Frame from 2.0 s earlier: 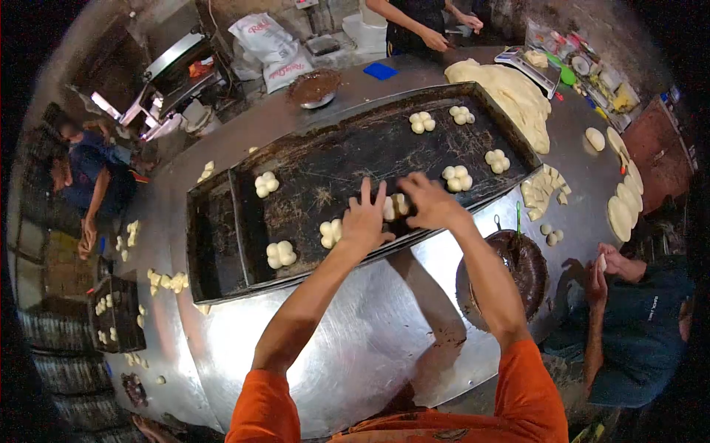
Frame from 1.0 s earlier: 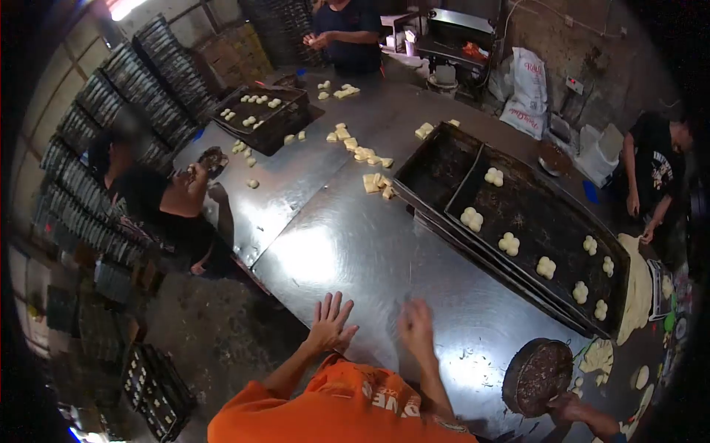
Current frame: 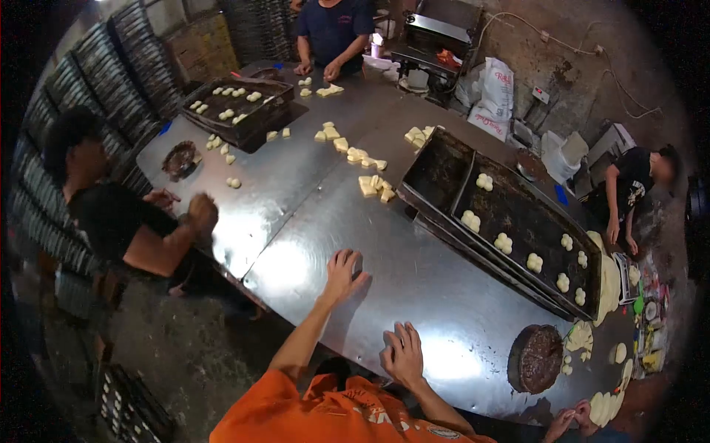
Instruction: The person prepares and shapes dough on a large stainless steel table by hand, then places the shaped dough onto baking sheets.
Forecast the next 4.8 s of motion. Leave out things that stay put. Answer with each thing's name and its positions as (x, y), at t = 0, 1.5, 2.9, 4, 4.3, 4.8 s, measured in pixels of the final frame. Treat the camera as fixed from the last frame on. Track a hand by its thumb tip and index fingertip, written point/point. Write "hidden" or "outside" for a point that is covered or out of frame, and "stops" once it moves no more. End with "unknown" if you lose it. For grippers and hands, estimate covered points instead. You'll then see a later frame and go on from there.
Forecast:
small dough piece: hidden hidden (413, 308) (494, 353) (495, 361) (531, 369)
small dough piece: hidden (419, 321) (440, 292) stops
small dough piece: hidden (385, 279) (406, 264) stops
left hand: (366, 275)/(357, 253) (399, 287)/(399, 272) (408, 300)/(405, 282) (495, 358)/(500, 348) stops
right hand: (391, 348)/(390, 334) (425, 326)/(440, 316) (452, 308)/(459, 295) (507, 361)/(504, 351) (505, 366)/(500, 356) (532, 372)/(533, 366)

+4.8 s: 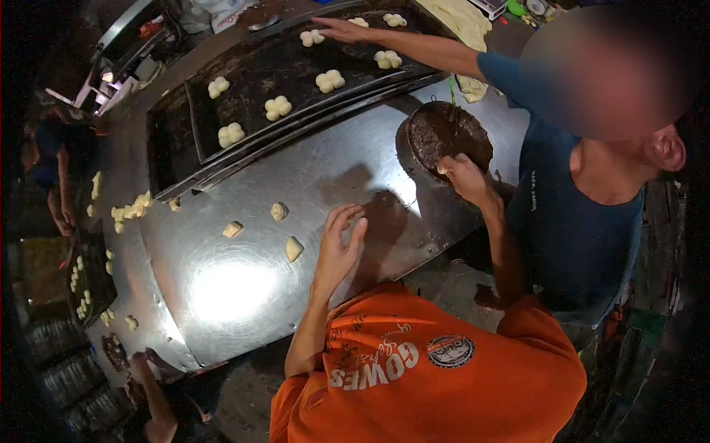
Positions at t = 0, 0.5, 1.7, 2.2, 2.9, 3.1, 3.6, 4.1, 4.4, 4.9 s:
small dough piece: (444, 167) (444, 177) (308, 269) hidden hidden hidden hidden hidden hidden (327, 227)
small dough piece: (293, 249) (293, 249) (293, 249) (293, 249) (298, 246) (284, 259) (269, 250) (357, 226) (440, 165) (439, 166)
left hand: (363, 221)/(362, 209) (374, 217)/(373, 202) (308, 278)/(303, 258) (286, 284)/(278, 272) (300, 253)/(294, 248) (285, 265)/(274, 254) (263, 261)/(257, 247) (347, 230)/(344, 226) (363, 225)/(364, 217) (365, 213)/(367, 207)
right hand: (448, 171)/(441, 165) (452, 172)/(443, 167) (316, 272)/(310, 264) (326, 270)/(325, 267) (331, 263)/(328, 257) (330, 244)/(330, 238) (294, 239)/(290, 218) (365, 228)/(351, 217) (443, 172)/(437, 163) (441, 168)/(433, 163)

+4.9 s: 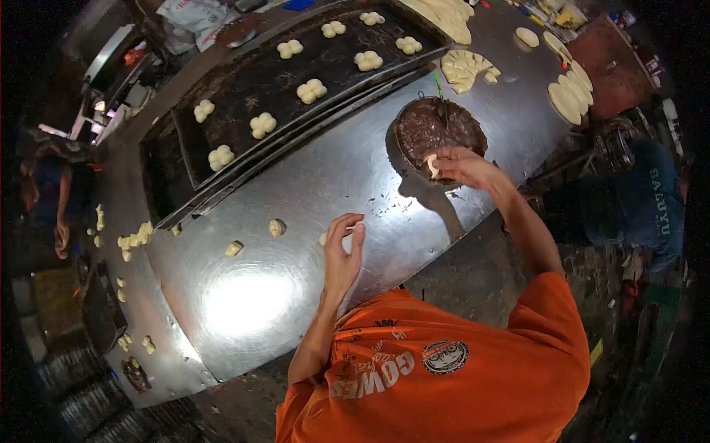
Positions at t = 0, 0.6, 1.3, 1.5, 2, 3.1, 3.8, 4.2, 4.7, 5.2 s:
small dough piece: (432, 165) (292, 269) (275, 296) hidden hidden hidden (338, 238) stops
small dough piece: (276, 227) (276, 227) (276, 227) (276, 227) (276, 227) (306, 246) (429, 182) (447, 176) (375, 233) (290, 279)
left hand: (357, 225)/(359, 217) (270, 276)/(271, 253) (277, 305)/(262, 291) (254, 309)/(240, 303) (242, 329)/(238, 322) (306, 256)/(304, 246) (377, 240)/(369, 218) (364, 228)/(361, 215) (352, 239)/(352, 215) (281, 297)/(272, 269)
right hand: (433, 167)/(425, 163) (309, 274)/(291, 259) (284, 283)/(281, 277) (268, 292)/(268, 288) (291, 290)/(286, 286) (308, 252)/(304, 237) (431, 188)/(425, 182) (452, 175)/(445, 172) (384, 227)/(372, 219) (306, 288)/(288, 279)

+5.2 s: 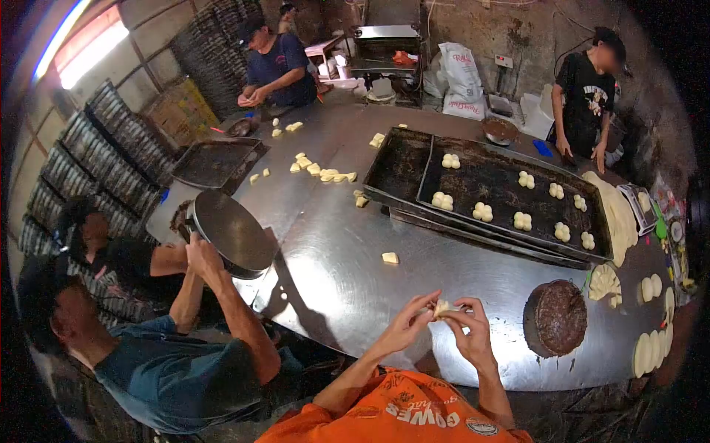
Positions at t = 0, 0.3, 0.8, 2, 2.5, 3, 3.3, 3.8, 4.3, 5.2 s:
small dough piece: (440, 309) (423, 322) (391, 309) hidden hidden hidden hidden hidden (459, 329) hidden
small dough piece: (389, 258) (389, 258) (389, 258) (389, 258) (389, 258) (391, 258) (397, 272) (379, 303) (401, 315) (533, 333)
left hand: (430, 312)/(438, 293) (414, 325)/(419, 307) (396, 311)/(394, 306) (329, 324)/(330, 316) (349, 303)/(352, 297) (396, 259)/(389, 253) (403, 274)/(399, 263) (375, 304)/(375, 302) (400, 319)/(399, 307) (482, 333)/(486, 325)
right hand: (447, 322)/(447, 307) (431, 324)/(431, 314) (402, 314)/(404, 307) (391, 311)/(392, 306) (400, 329)/(398, 320) (403, 314)/(405, 307) (410, 319)/(411, 314) (410, 331)/(415, 323) (453, 331)/(465, 324) (528, 339)/(531, 329)

